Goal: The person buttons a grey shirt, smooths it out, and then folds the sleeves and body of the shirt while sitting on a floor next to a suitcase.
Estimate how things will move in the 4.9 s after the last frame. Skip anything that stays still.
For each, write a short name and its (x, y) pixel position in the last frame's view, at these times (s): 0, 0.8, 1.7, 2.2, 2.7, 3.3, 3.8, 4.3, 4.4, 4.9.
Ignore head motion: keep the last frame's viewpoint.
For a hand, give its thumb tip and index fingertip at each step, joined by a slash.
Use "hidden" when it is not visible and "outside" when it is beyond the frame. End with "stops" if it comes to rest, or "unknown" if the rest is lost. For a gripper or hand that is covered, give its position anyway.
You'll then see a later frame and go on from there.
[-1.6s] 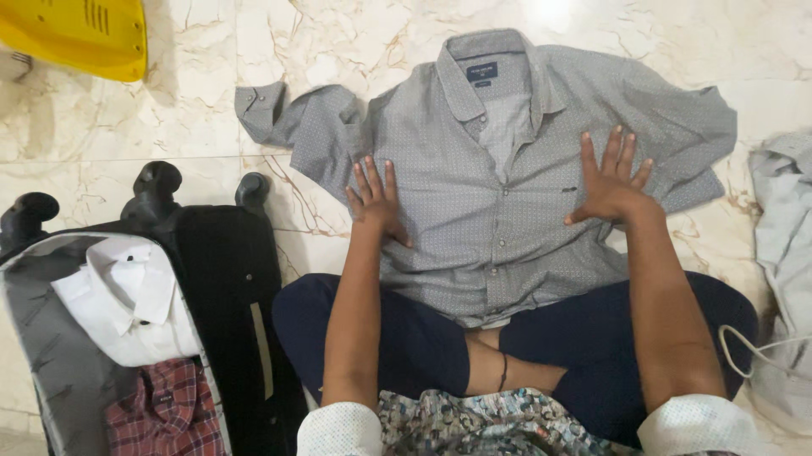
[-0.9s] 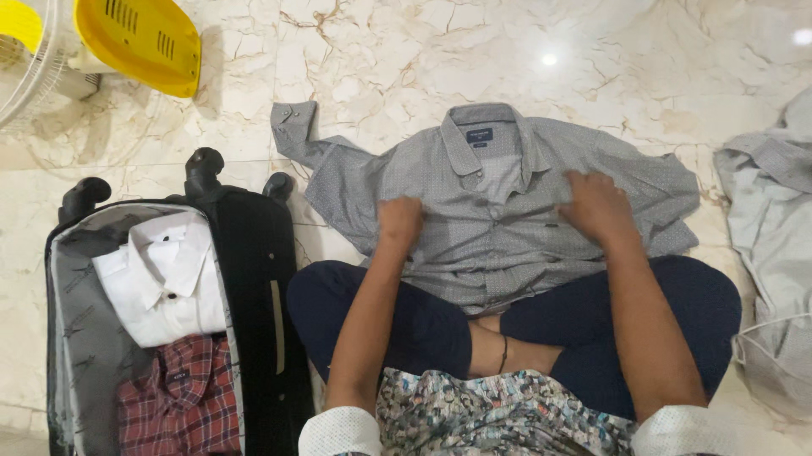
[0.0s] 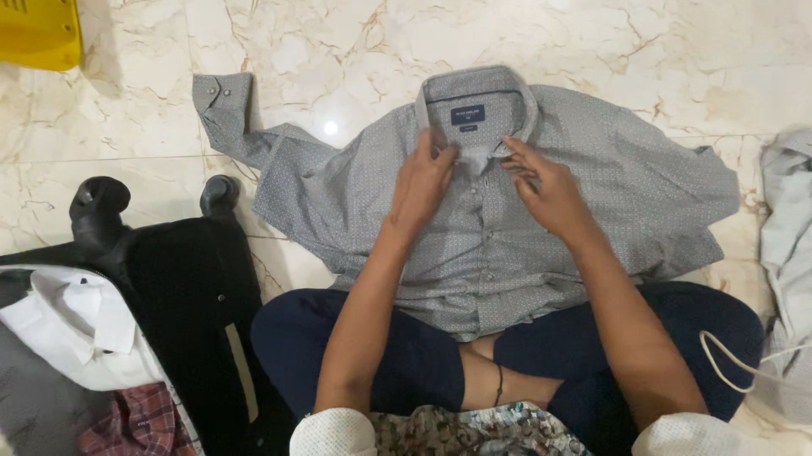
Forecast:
grey patterned button-up shirt: (485, 213) (486, 214) (486, 216) (486, 214) (486, 216) (487, 217) (487, 218) (488, 225) stops
left hand: (453, 164)/(454, 151) (473, 194)/(472, 178) (470, 190)/(473, 189) (477, 191)/(479, 185) (477, 191)/(478, 188) (481, 193)/(480, 190) (477, 192)/(477, 191) (472, 218)/(473, 217) (471, 232)/(471, 232) (469, 187)/(481, 177)
right hand: (513, 181)/(507, 134) (481, 208)/(493, 180) (487, 197)/(496, 186) (490, 190)/(502, 168) (492, 185)/(497, 173) (485, 194)/(497, 183) (493, 193)/(508, 188) (494, 195)/(495, 180) (494, 196)/(491, 177) (496, 197)/(491, 186)

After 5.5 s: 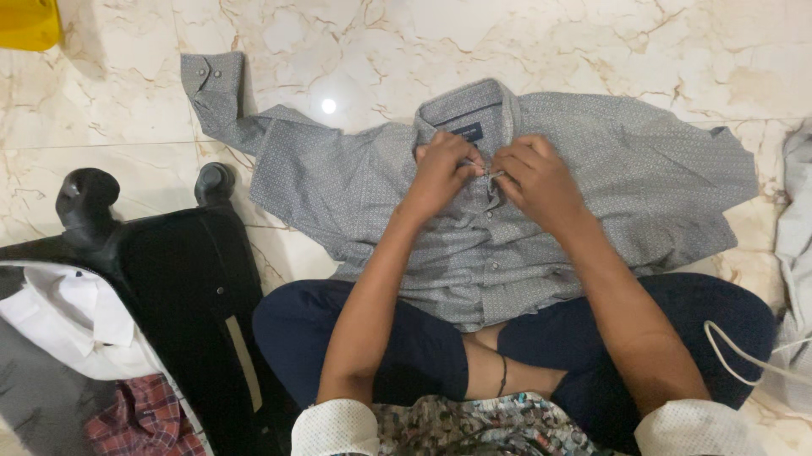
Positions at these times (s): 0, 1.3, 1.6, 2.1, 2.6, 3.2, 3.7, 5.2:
left hand: (481, 173)/(479, 166) (485, 183)/(481, 143) (479, 179)/(470, 149) (477, 182)/(467, 155) (478, 182)/(472, 155) (475, 187)/(470, 162) (475, 191)/(474, 165) (471, 180)/(479, 154)
right hand: (498, 181)/(495, 164) (492, 181)/(495, 170) (492, 187)/(494, 173) (493, 191)/(494, 178) (494, 191)/(497, 176) (490, 194)/(492, 178) (488, 195)/(489, 177) (482, 203)/(494, 183)

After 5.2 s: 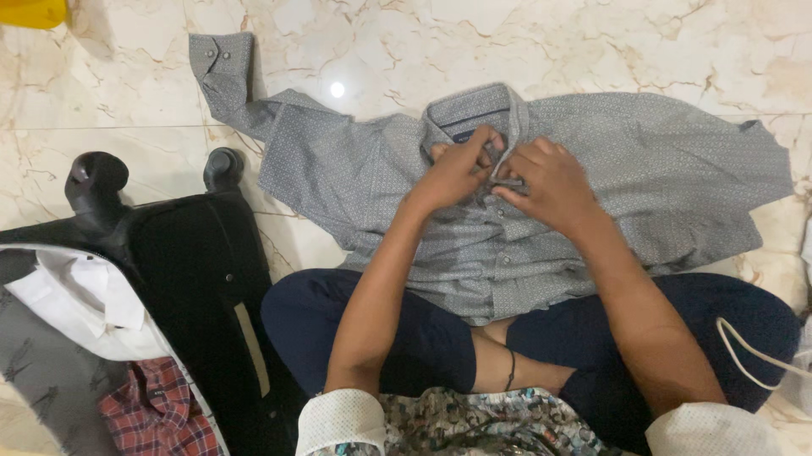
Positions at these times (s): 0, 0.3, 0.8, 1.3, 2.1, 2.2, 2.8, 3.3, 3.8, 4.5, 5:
grey patterned button-up shirt: (500, 210) (500, 211) (499, 210) (498, 209) (498, 208) (498, 208) (499, 205) (513, 215) (515, 229) outside (553, 360)
left hand: (487, 171)/(496, 145) (490, 166)/(495, 142) (486, 169)/(489, 143) (482, 171)/(484, 137) (489, 171)/(485, 134) (487, 170)/(485, 134) (484, 167)/(485, 131) (454, 133)/(446, 112) (394, 159)/(383, 112) (124, 235)/(97, 217) (104, 22)/(100, 25)
right hand: (498, 195)/(512, 175) (492, 196)/(510, 172) (491, 194)/(505, 181) (489, 193)/(502, 182) (489, 191)/(500, 179) (490, 191)/(499, 178) (492, 184)/(501, 174) (582, 145)/(596, 115) (615, 154)/(655, 90) outside outside

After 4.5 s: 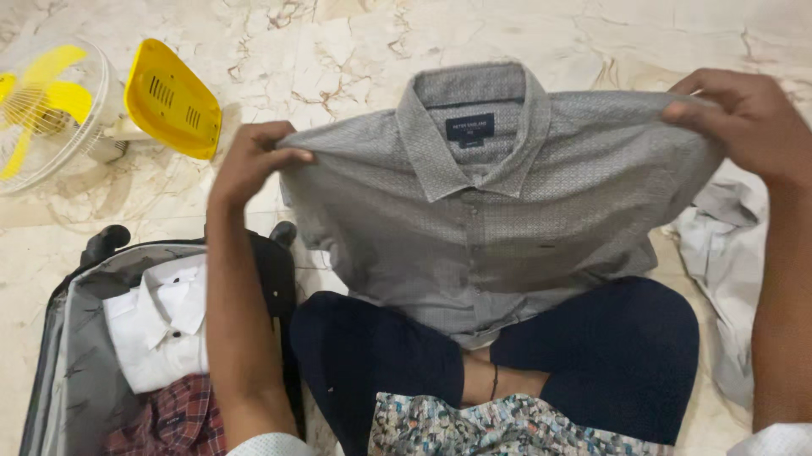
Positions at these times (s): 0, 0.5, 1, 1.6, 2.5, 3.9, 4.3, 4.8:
grey patterned button-up shirt: (480, 222) (474, 237) (493, 75) (489, 175) (508, 176) (533, 176) stops
left hand: (309, 161)/(299, 159) (316, 123)/(310, 127) outside (395, 242)/(391, 237) (429, 291)/(432, 252) (345, 222)/(348, 216) (444, 240)/(449, 236) (440, 235)/(443, 212)
right hand: (675, 112)/(677, 112) (610, 97)/(617, 97) outside (594, 209)/(595, 205) (512, 246)/(500, 235) (622, 214)/(620, 208) (487, 250)/(501, 207) (522, 285)/(519, 287)

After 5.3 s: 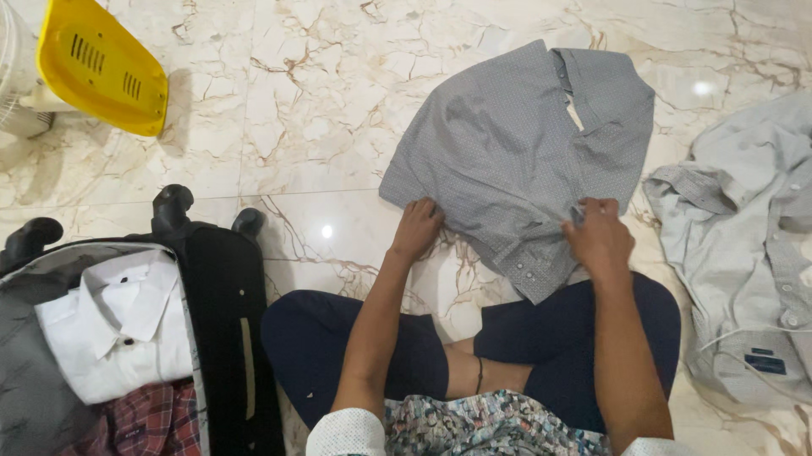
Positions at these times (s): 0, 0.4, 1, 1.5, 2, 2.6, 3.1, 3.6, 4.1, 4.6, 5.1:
grey patterned button-up shirt: (518, 165) (516, 170) (505, 184) (512, 186) (503, 135) (497, 149) (524, 80) (497, 187) (493, 187) (489, 186) (485, 194)
left hand: (439, 224)/(440, 218) (464, 224)/(459, 219) (362, 184)/(369, 178) (287, 169)/(294, 145) (122, 77)/(162, 64) (253, 90)/(259, 64) (275, 142)/(301, 128) (302, 252)/(303, 251) (333, 236)/(328, 232) (385, 261)/(394, 201) (389, 248)/(387, 214)
right hand: (563, 224)/(585, 204) (478, 255)/(488, 224) (557, 209)/(570, 213) (680, 170)/(674, 155) (759, 81)/(771, 54) (729, 1)/outside (693, 167)/(710, 122) (634, 266)/(618, 241) (597, 227)/(590, 212) (543, 257)/(540, 188) (517, 251)/(533, 200)

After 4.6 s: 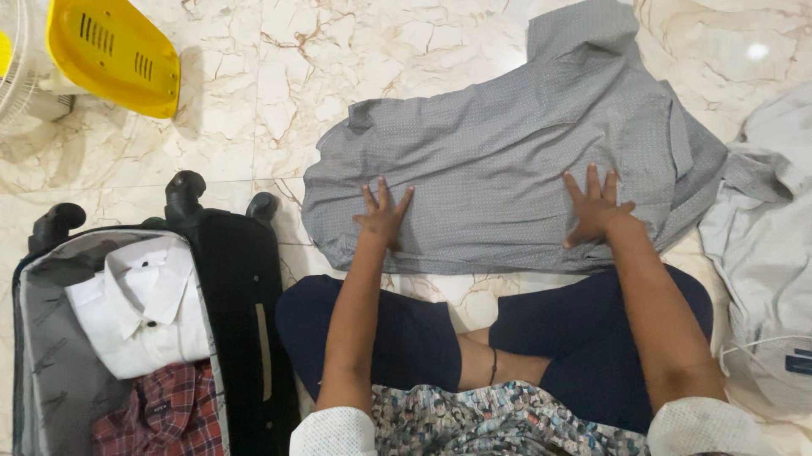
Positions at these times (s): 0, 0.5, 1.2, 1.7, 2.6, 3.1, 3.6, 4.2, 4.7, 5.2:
grey patterned button-up shirt: (510, 175) (506, 183) (506, 152) (523, 138) (521, 123) stops
left hand: (402, 247)/(412, 187) (406, 234)/(404, 200) (449, 146)/(429, 102) (459, 148)/(440, 113) (484, 184)/(445, 125) (475, 178)/(440, 134) (378, 230)/(371, 218) (400, 194)/(382, 156) (431, 192)/(423, 160) (418, 218)/(420, 205)
right hand: (566, 248)/(566, 174) (538, 241)/(558, 188) (527, 243)/(517, 181) (556, 200)/(560, 155) (572, 192)/(596, 122) (571, 182)/(599, 115) (659, 156)/(670, 140) (646, 156)/(649, 143) (604, 176)/(602, 162) (623, 181)/(630, 158)

